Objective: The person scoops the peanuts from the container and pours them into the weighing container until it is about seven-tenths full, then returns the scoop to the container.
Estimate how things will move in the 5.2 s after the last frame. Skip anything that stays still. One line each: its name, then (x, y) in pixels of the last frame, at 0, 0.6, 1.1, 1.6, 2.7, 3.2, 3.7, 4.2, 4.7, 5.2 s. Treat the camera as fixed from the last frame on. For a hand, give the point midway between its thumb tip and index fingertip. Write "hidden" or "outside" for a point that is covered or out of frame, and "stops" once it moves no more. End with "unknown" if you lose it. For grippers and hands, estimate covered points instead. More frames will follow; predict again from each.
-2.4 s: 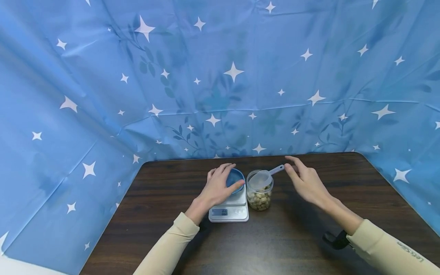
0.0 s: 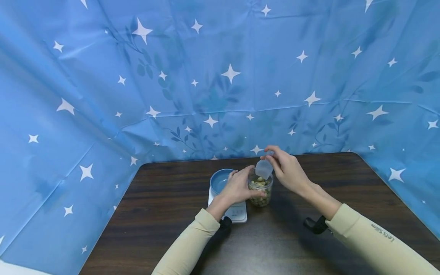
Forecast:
translucent plastic scoop: (265, 167) (260, 172) (258, 173) (262, 172) (265, 167) (267, 166) (266, 167) (267, 166) (269, 164) (272, 163)
scoopful of peanuts: hidden hidden hidden (259, 182) (259, 177) (258, 177) (257, 177) (257, 175) (258, 173) (261, 169)
right hand: (268, 155) (261, 164) (258, 162) (265, 156) (276, 149) (281, 147) (279, 151) (282, 150) (287, 150) (291, 150)

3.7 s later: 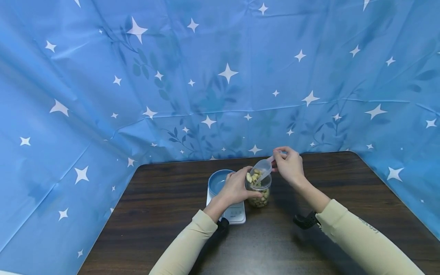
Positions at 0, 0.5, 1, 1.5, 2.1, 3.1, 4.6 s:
translucent plastic scoop: (264, 167) (265, 166) (268, 165) (271, 163) (272, 159) (259, 158) (241, 161)
scoopful of peanuts: (255, 177) (255, 176) (256, 173) (260, 170) (262, 164) (249, 163) (221, 186)
left hand: (262, 181) (261, 181) (262, 181) (262, 181) (248, 177) (224, 182) (223, 183)
right hand: (277, 151) (280, 150) (286, 150) (289, 150) (292, 145) (279, 144) (253, 143)

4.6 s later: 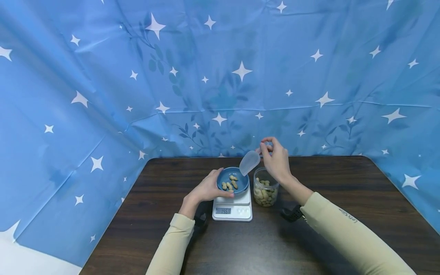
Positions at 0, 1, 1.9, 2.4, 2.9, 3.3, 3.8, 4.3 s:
translucent plastic scoop: (252, 160) (265, 157) (272, 165) (271, 169) (268, 172) (266, 174) stops
left hand: (232, 181) (236, 179) (261, 178) (268, 179) stops
right hand: (264, 142) (280, 138) (282, 146) (276, 154) (271, 159) stops

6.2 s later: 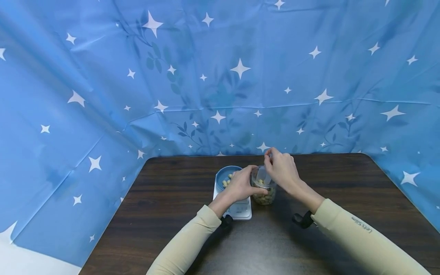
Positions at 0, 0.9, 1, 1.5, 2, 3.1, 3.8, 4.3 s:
translucent plastic scoop: (263, 173) (264, 169) (264, 169) (267, 168) (268, 167) (274, 164) stops
right hand: (270, 156) (275, 151) (275, 152) (280, 151) (283, 150) (296, 147) (297, 149) (294, 147)

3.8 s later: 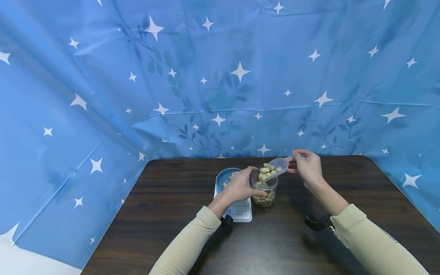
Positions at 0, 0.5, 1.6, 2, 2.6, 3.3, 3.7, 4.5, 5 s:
translucent plastic scoop: (277, 166) (275, 164) (266, 160) (257, 160) (250, 162) (251, 162) (258, 161) (268, 163) (266, 168)
scoopful of peanuts: (267, 172) (264, 170) (256, 164) (248, 165) (242, 170) (233, 183) (233, 183) (233, 183) hidden
left hand: (266, 182) (263, 179) (232, 180) (231, 182) (231, 182) (232, 182) (231, 182) (240, 176) (255, 176)
right hand: (297, 151) (294, 149) (285, 145) (276, 145) (266, 145) (265, 143) (273, 141) (283, 143) (276, 150)

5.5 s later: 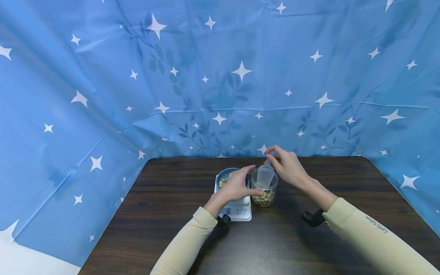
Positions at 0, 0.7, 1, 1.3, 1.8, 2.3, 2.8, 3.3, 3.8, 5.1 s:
translucent plastic scoop: (265, 173) (264, 176) (265, 176) (264, 177) (263, 176) (262, 178) (264, 172) (267, 170) (270, 167) (272, 162)
small scoopful of peanuts: hidden hidden hidden hidden hidden hidden (257, 182) (258, 181) (259, 179) (259, 169)
left hand: (263, 179) (264, 180) (265, 180) (265, 180) (265, 180) (265, 181) (264, 182) (265, 182) (265, 182) (250, 177)
right hand: (270, 155) (265, 164) (268, 161) (267, 161) (267, 161) (267, 163) (274, 154) (282, 152) (289, 151) (293, 147)

